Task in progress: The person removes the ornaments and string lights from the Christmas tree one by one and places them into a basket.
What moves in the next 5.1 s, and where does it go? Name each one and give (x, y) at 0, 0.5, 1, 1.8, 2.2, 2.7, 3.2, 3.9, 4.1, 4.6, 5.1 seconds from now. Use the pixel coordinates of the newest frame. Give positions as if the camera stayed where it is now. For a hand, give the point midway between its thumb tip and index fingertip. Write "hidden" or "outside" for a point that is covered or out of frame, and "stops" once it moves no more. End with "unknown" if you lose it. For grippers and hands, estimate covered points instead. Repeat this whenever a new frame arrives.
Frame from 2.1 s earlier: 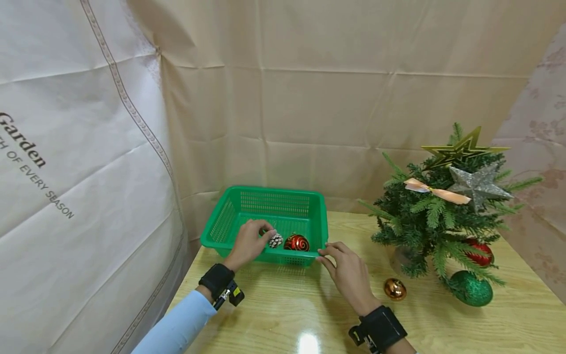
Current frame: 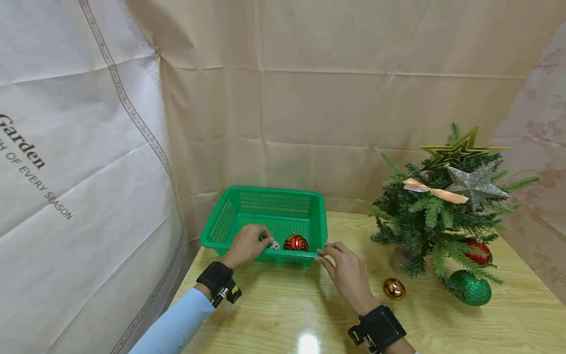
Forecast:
shiny gold ball ornament: (394, 289) (394, 289) (394, 289) (394, 289) (394, 289) (385, 288) (385, 289) (381, 287) (380, 284) (374, 280) (355, 262)
left hand: (274, 242) (272, 244) (272, 243) (323, 245) (371, 268) (397, 277) (394, 280) (387, 276) (385, 273) (377, 266) (356, 250)
right hand: (318, 257) (318, 257) (319, 258) (373, 254) (406, 263) (401, 269) (401, 272) (399, 273) (399, 275) (398, 277) (379, 266)

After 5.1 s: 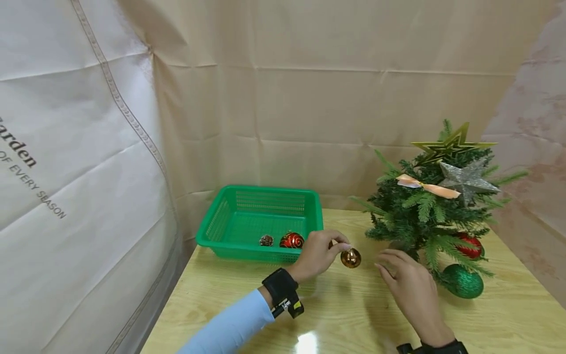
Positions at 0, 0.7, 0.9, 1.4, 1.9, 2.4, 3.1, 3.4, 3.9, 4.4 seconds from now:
shiny gold ball ornament: (350, 258) (323, 234) (320, 231) (314, 229) (304, 229) (299, 231) (288, 231) (286, 232) (281, 232) (278, 232)
left hand: (351, 246) (322, 222) (319, 220) (311, 218) (301, 219) (296, 219) (284, 220) (282, 220) (277, 220) (274, 221)
right hand: (373, 262) (317, 257) stops

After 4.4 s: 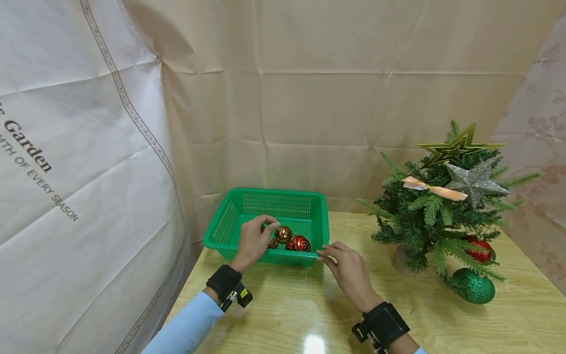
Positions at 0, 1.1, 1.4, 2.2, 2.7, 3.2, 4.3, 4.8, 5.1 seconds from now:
shiny gold ball ornament: (283, 234) (276, 236) (274, 236) (267, 236) (265, 236) (261, 236) (253, 237) stops
left hand: (279, 224) (273, 225) (270, 225) (264, 225) (261, 225) (257, 226) (250, 227) stops

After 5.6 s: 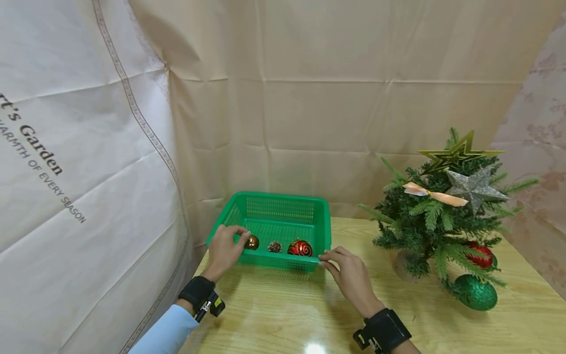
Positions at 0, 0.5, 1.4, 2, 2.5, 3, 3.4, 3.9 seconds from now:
left hand: (250, 234) (252, 236) (255, 240) (257, 240) (273, 231) (329, 206) (362, 194) (391, 187)
right hand: (321, 262) (321, 262) (320, 262) (321, 262) (340, 248) (410, 206) (418, 213) (451, 213)

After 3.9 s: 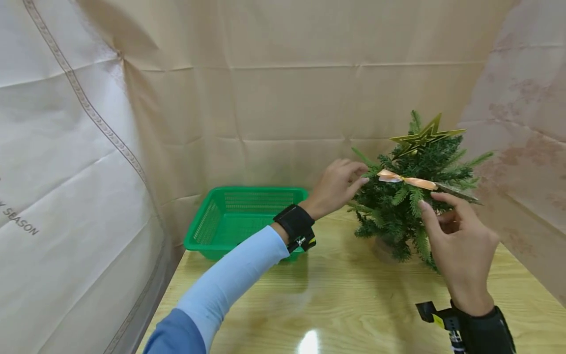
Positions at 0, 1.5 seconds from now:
left hand: (369, 176) (445, 182)
right hand: (431, 199) (414, 208)

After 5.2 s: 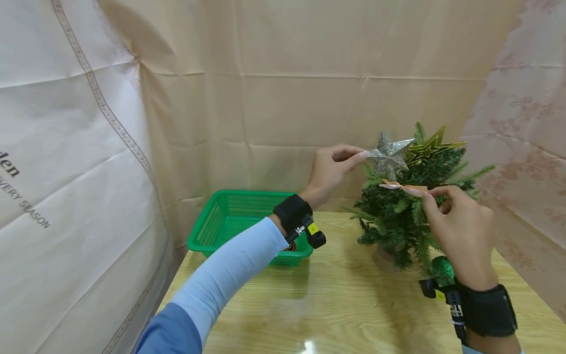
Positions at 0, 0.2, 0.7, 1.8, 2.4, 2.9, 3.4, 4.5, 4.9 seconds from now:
silver glitter star: hidden (383, 160) (372, 167) (346, 181) (336, 184) (328, 187) (317, 189) (295, 200) (293, 202)

